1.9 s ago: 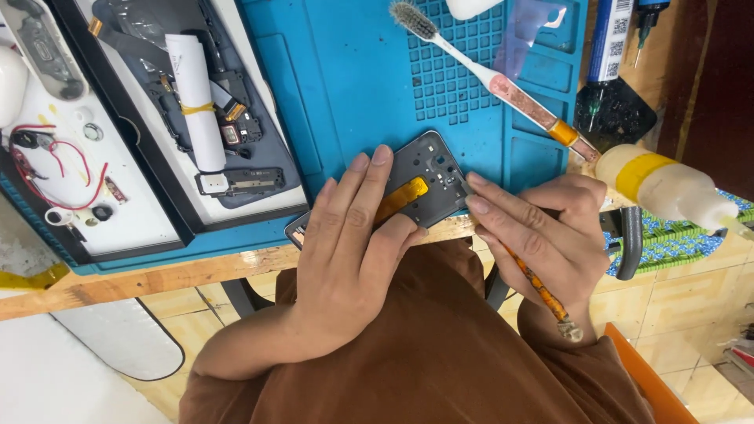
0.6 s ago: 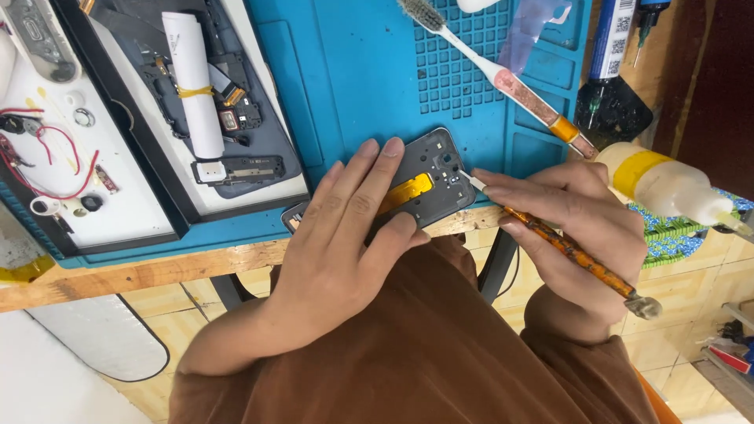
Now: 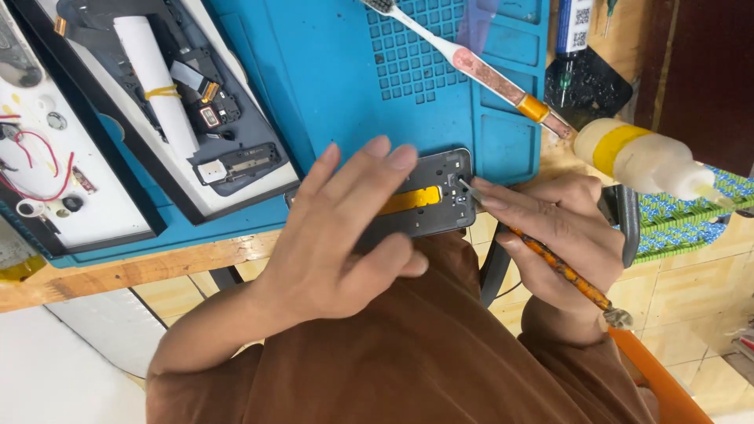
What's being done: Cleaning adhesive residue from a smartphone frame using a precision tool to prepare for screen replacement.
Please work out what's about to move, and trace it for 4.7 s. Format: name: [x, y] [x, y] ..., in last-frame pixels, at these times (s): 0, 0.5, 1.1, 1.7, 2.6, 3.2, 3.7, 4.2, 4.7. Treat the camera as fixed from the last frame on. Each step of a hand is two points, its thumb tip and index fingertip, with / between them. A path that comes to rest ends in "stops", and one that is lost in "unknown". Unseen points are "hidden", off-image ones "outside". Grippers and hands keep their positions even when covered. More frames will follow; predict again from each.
dark smartphone frame with yellow strip: [386, 201] [386, 201] [386, 201] [386, 158] [378, 147] stops
orange-handled precision knife: [542, 252] [548, 257] [549, 258] [532, 263] [530, 250] [527, 254] [524, 253] [523, 251] [519, 261]
left hand: [403, 249]/[392, 198] [198, 293]/[157, 273] [399, 278]/[432, 201] [352, 211]/[454, 133] [379, 195]/[431, 121] [380, 198]/[429, 124] [378, 197]/[430, 127] [380, 201]/[430, 128] [389, 193]/[440, 139]
right hand: [499, 232]/[488, 201] [502, 235]/[493, 201] [500, 233]/[491, 205] [489, 243]/[479, 209] [482, 220]/[479, 198] [480, 218]/[472, 198] [478, 221]/[476, 200] [477, 220]/[474, 199] [481, 231]/[475, 203]

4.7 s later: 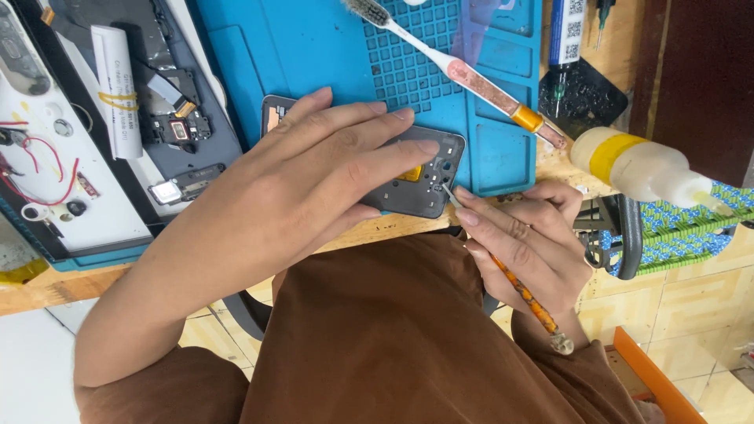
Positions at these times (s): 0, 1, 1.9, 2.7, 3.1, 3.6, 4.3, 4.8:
dark smartphone frame with yellow strip: [364, 157] [359, 174] stops
orange-handled precision knife: [505, 270] [494, 267] [483, 273] [484, 267] [500, 262] [554, 239] [565, 209] [556, 219]
left hand: [377, 201]/[422, 149] [381, 198]/[417, 149] [391, 211]/[405, 150] [392, 214]/[407, 153] [393, 211]/[406, 148] [387, 208]/[409, 145] [385, 211]/[409, 146] [381, 211]/[408, 149]
right hand: [469, 239]/[462, 211] [459, 228]/[456, 204] [451, 228]/[450, 203] [453, 226]/[450, 197] [465, 229]/[461, 202] [493, 211]/[474, 189] [502, 199]/[477, 174] [499, 199]/[469, 176]

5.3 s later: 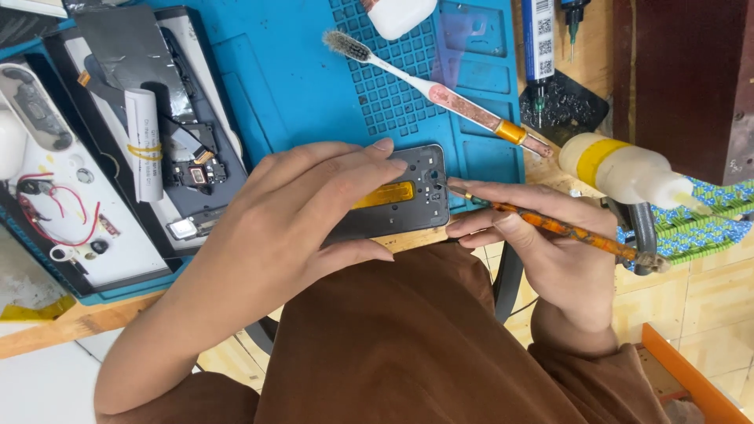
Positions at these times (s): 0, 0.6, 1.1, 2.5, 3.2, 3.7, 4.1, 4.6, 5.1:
orange-handled precision knife: [555, 226] [571, 239] [553, 258] [514, 260] [531, 252] [531, 253] [516, 260] [504, 264] [509, 258]
left hand: [391, 251]/[396, 169] [444, 193]/[442, 197] [403, 162]/[423, 190] [425, 175]/[419, 183] [414, 158]/[428, 178] [419, 161]/[426, 163] [421, 164]/[429, 181] unknown
right hand: [493, 211]/[469, 188] [520, 227]/[496, 200] [504, 243]/[482, 213] [473, 237]/[463, 213] [490, 233]/[474, 206] [492, 235]/[476, 204] [470, 239]/[459, 212] [462, 239]/[453, 216] [466, 234]/[458, 209]

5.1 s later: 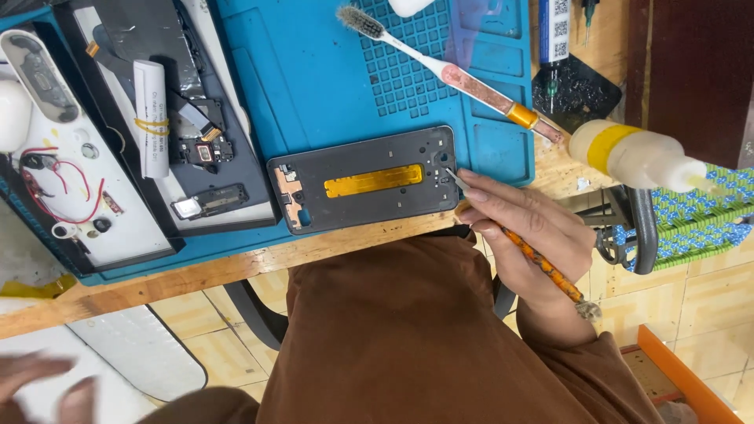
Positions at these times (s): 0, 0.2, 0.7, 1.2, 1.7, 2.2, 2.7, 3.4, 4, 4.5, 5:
orange-handled precision knife: [521, 243] [526, 246] [522, 244] [537, 226] [537, 226] [536, 227] [531, 233] [525, 242] [518, 247] [513, 245] [505, 249]
left hand: [82, 374]/[69, 360] [363, 263]/[338, 202] [410, 217]/[400, 170] [406, 219]/[391, 171] [406, 217]/[392, 168] [408, 218]/[391, 170] [405, 217]/[391, 172] [405, 219]/[388, 172] [408, 225]/[393, 172] stops
right hand: [477, 218]/[470, 193] [483, 219]/[475, 192] [480, 215]/[470, 192] [493, 212]/[478, 183] [495, 215]/[481, 184] [495, 213]/[480, 185] [487, 213]/[472, 185] [471, 211]/[465, 184] [456, 214]/[464, 192] [462, 212]/[461, 189] [454, 210]/[454, 192]

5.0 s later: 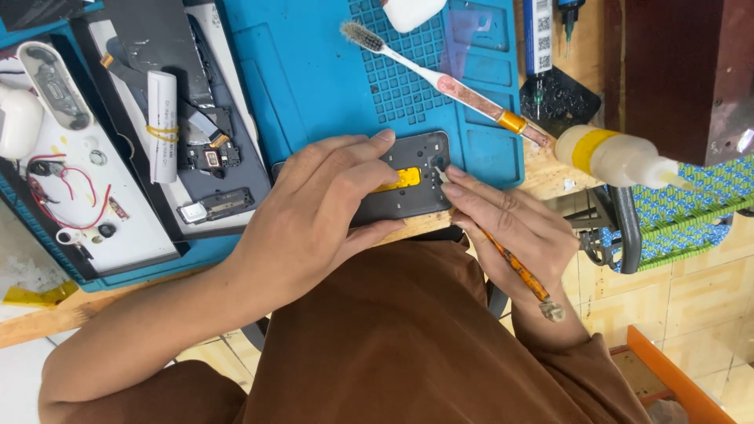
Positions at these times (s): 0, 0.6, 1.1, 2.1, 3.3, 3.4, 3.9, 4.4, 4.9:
orange-handled precision knife: [497, 245] [492, 245] [514, 249] [516, 257] [480, 251] [475, 251] [471, 248] [472, 249] [510, 258]
left hand: [406, 224]/[389, 176] [406, 224]/[390, 173] [434, 186]/[446, 172] [439, 142]/[435, 154] [399, 153]/[410, 151] [394, 156]/[408, 153] [392, 157]/[407, 150] [393, 154]/[405, 152] [441, 160]/[433, 156]
right hand: [448, 210]/[447, 192] [449, 207]/[449, 190] [470, 223]/[461, 191] [469, 218]/[468, 200] [440, 206]/[447, 192] [443, 208]/[442, 190] [443, 210]/[440, 188] [437, 205]/[442, 184] [479, 225]/[476, 202]

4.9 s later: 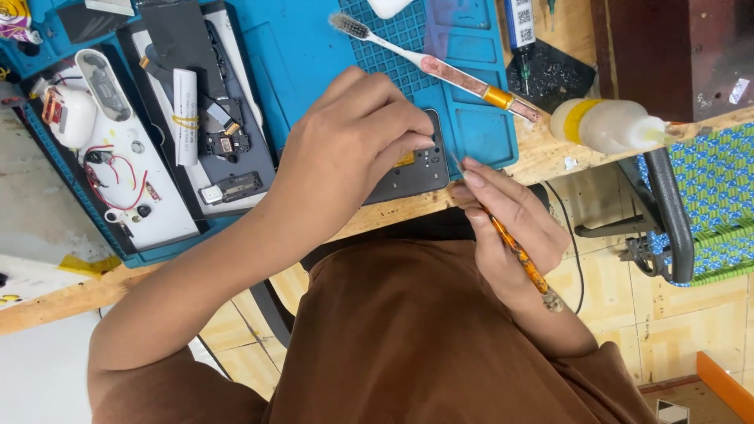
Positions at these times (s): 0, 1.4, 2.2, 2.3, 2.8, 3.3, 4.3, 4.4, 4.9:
orange-handled precision knife: [503, 232] [450, 218] [464, 218] [465, 221] [475, 207] [469, 212] [480, 202] [479, 200] [483, 196]
right hand: [472, 200]/[467, 177] [438, 179]/[444, 161] [458, 189]/[453, 169] [460, 194]/[455, 173] [466, 186]/[460, 172] [456, 185]/[453, 172] [455, 170]/[450, 151] stops

